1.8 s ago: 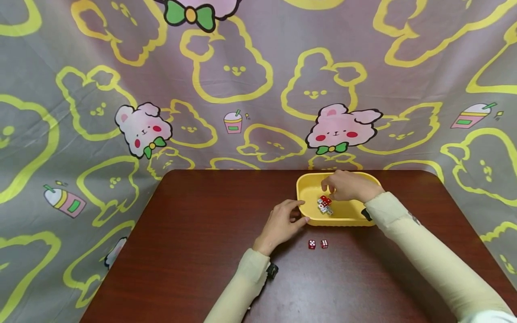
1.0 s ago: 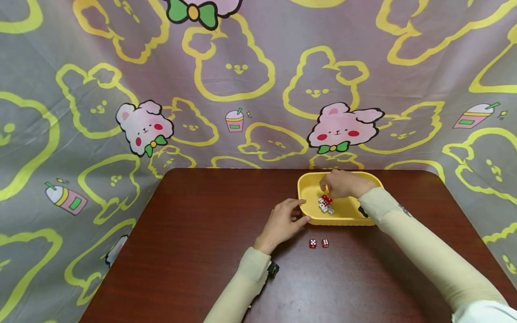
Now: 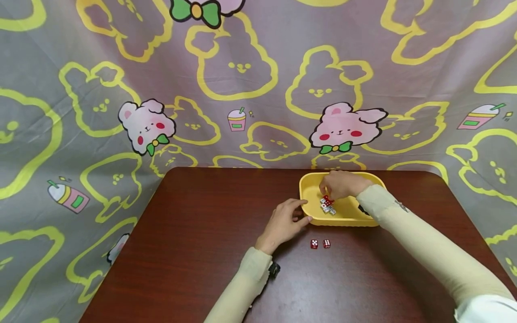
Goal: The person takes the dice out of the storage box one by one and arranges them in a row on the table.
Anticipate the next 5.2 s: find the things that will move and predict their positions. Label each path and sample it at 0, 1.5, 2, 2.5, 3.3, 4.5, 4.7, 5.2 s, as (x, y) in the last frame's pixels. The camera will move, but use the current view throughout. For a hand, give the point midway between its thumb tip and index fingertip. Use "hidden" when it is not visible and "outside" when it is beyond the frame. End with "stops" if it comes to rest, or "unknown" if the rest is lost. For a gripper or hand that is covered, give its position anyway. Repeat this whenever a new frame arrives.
red die: (326, 197) (324, 192) (324, 191) (324, 191) (326, 192) (329, 205) (331, 209) (334, 216)
right hand: (328, 197) (325, 199) (325, 197) (325, 196) (326, 195) (329, 211) (331, 214) (336, 221)

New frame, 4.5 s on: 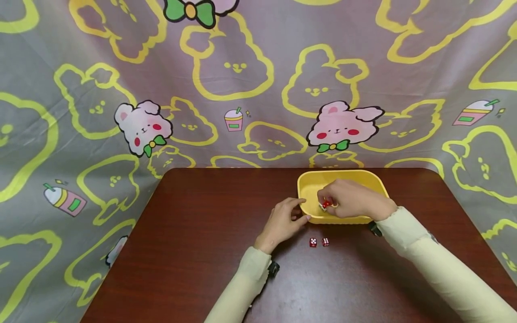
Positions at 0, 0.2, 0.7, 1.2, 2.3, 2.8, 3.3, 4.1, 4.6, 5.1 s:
red die: (326, 204) (328, 207) (332, 215) (336, 220) (339, 232) (340, 235) (339, 238) stops
right hand: (327, 210) (329, 212) (334, 220) (337, 226) (339, 237) (341, 239) (341, 241) stops

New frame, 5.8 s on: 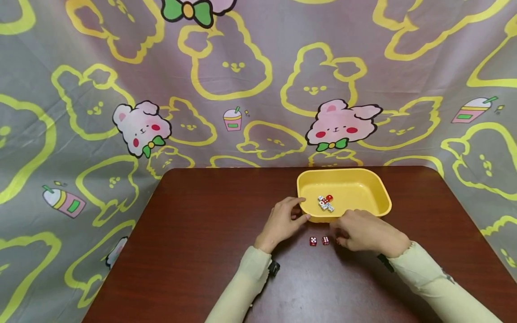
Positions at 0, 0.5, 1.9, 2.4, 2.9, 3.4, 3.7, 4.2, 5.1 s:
right hand: (341, 241) (339, 236) (334, 206) (333, 198) (331, 190) (329, 188) (328, 187) (328, 190) (328, 198)

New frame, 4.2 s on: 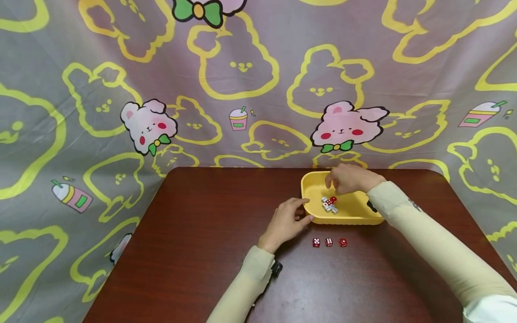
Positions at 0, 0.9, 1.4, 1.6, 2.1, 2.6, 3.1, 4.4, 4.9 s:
red die: (333, 199) (333, 199) (332, 199) (332, 199) (332, 198) (332, 196) (334, 193) (339, 202) (342, 207)
right hand: (332, 191) (332, 200) (333, 201) (333, 202) (333, 202) (333, 201) (334, 199) (339, 207) (342, 211)

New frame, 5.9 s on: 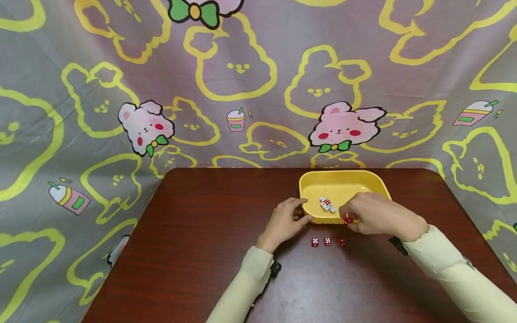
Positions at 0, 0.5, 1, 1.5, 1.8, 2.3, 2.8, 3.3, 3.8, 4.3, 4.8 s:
red die: (348, 221) (353, 224) (355, 229) (356, 232) (357, 233) (359, 236) (360, 237) stops
right hand: (348, 226) (354, 230) (356, 233) (357, 237) (358, 239) (359, 241) stops

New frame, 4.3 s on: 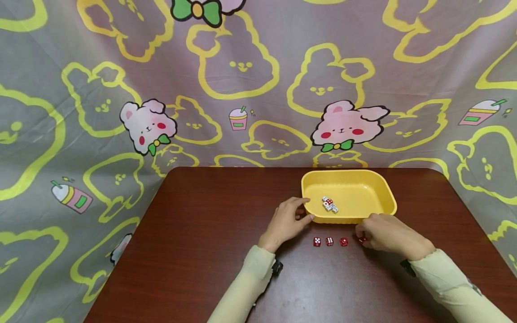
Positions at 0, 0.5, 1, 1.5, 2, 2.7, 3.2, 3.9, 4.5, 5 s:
right hand: (364, 244) (364, 244) (364, 244) (361, 240) (356, 228) (348, 215) (344, 209) (341, 201) (338, 196) (336, 192)

